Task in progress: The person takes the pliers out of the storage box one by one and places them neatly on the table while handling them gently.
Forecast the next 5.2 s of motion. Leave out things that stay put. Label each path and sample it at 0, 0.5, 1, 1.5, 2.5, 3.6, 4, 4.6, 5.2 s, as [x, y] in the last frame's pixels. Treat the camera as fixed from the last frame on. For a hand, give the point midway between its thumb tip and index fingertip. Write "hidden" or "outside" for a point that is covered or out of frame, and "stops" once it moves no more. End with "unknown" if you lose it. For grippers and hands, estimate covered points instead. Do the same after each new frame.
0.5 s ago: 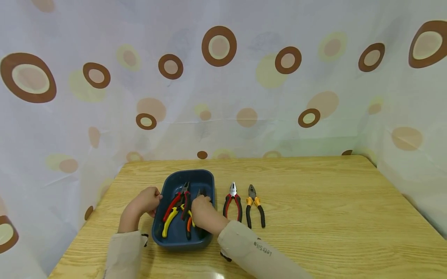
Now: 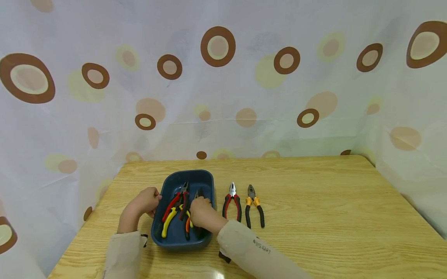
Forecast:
black and orange striped needle-nose pliers: hidden hidden hidden [201, 202] [197, 205] [189, 204] [187, 201] [195, 195] [208, 192]

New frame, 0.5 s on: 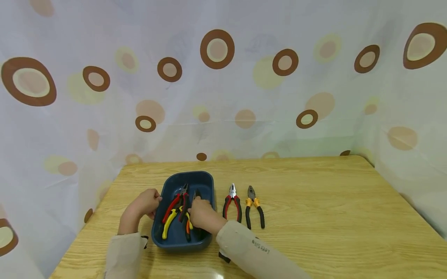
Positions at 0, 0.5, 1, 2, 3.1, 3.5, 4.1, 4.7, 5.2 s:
black and orange striped needle-nose pliers: hidden hidden [202, 204] [197, 206] [189, 205] [188, 202] [195, 196] [208, 193] [229, 191]

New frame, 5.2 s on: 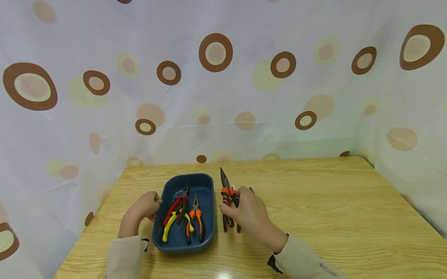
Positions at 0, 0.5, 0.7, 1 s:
black and orange striped needle-nose pliers: [228, 193] [250, 191] [257, 191] [265, 192]
right hand: [233, 200] [253, 198] [260, 197] [267, 197]

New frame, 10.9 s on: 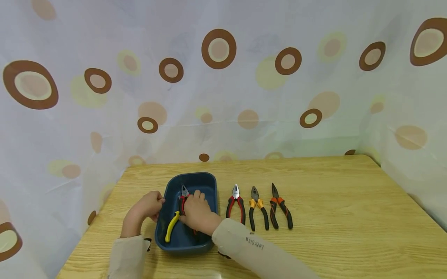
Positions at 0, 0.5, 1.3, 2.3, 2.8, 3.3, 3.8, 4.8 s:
red and black pliers with dark jaws: [186, 200] [186, 200] [186, 200] [190, 197] [187, 192] [189, 189] [196, 187] [232, 187]
right hand: [192, 209] [191, 213] [190, 210] [195, 207] [195, 205] [198, 201] [206, 200] [239, 200]

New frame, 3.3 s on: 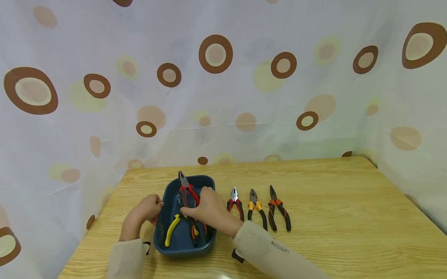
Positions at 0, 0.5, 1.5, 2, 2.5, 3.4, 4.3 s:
red and black pliers with dark jaws: [187, 191] [195, 189] [230, 189] [249, 191] [263, 191] [285, 191] [298, 194]
right hand: [197, 204] [204, 202] [237, 202] [255, 204] [268, 204] [289, 204] [301, 208]

